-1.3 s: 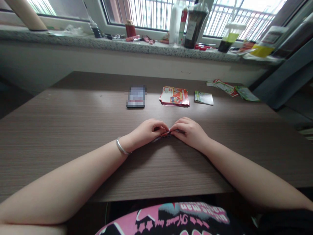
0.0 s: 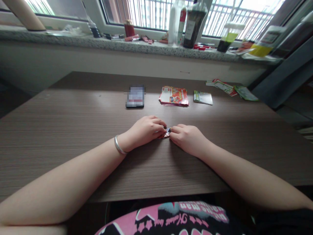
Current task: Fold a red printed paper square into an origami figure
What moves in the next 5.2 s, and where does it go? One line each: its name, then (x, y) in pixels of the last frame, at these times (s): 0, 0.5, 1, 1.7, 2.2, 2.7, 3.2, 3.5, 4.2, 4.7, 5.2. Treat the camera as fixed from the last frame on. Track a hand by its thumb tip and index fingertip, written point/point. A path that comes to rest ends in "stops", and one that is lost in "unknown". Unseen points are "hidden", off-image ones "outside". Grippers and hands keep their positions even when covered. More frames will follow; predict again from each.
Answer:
left hand: (165, 132)/(165, 134) (166, 139)/(169, 138) (163, 137)/(172, 135) (163, 138)/(168, 133) (163, 138)/(164, 133) (164, 139)/(165, 134) (163, 137)/(166, 136) (166, 139)/(166, 136) (165, 134)/(163, 133) (164, 134)/(164, 133) (163, 133)/(163, 132)
right hand: (171, 137)/(172, 139) (172, 131)/(172, 132) (173, 130)/(169, 130) (172, 134)/(169, 133) (171, 136)/(170, 135) (171, 137)/(170, 135) (171, 134)/(171, 136) (173, 134)/(171, 136) (170, 135)/(172, 135) (171, 134)/(171, 134) (170, 133)/(170, 133)

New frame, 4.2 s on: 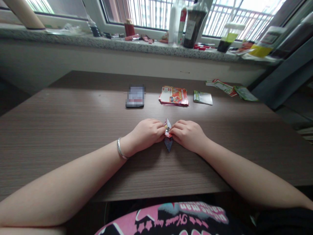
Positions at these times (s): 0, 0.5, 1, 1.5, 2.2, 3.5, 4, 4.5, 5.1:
left hand: (166, 134)/(163, 133) (164, 133)/(164, 132) (164, 132)/(163, 132) (165, 131)/(162, 132) (165, 134)/(168, 133) (163, 134)/(169, 133) (163, 136)/(170, 133) (161, 133)/(170, 134) (167, 132)/(166, 129)
right hand: (170, 134)/(172, 134) (171, 133)/(171, 134) (170, 133)/(170, 133) (170, 130)/(171, 132) (171, 128)/(173, 130) (170, 128)/(170, 127) (171, 128)/(171, 127) (172, 128)/(173, 126) (169, 131)/(171, 129)

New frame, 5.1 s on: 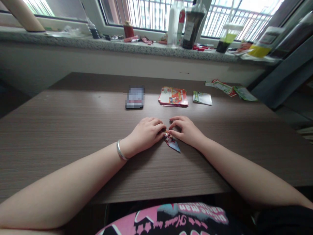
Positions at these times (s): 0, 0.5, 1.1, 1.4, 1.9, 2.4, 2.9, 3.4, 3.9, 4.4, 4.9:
folded red printed origami paper: (170, 139) (166, 134) (168, 130) (168, 132) (169, 135) (166, 134) (165, 135) (166, 131) (166, 131) (166, 129) (166, 127)
right hand: (168, 132)/(170, 131) (168, 135)/(169, 132) (169, 132)/(170, 132) (170, 135)/(170, 134) (171, 131)/(167, 133) (170, 134)/(167, 133) (170, 136)/(165, 136) (172, 133)/(169, 135) (169, 134)/(169, 134) (169, 134)/(169, 135) (169, 130)/(171, 132)

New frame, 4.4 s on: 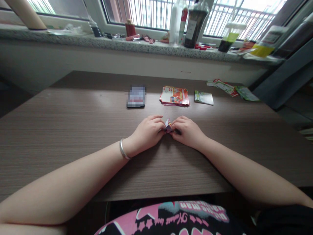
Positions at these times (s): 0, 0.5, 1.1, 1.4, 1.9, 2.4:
left hand: (165, 131)/(165, 132) (166, 130)/(163, 131) (167, 131)/(167, 131) (168, 132)/(172, 131) stops
right hand: (171, 133)/(171, 133) (172, 129)/(173, 131) (174, 127)/(176, 128) (174, 126)/(177, 127) (175, 127)/(176, 126) (175, 126)/(175, 126)

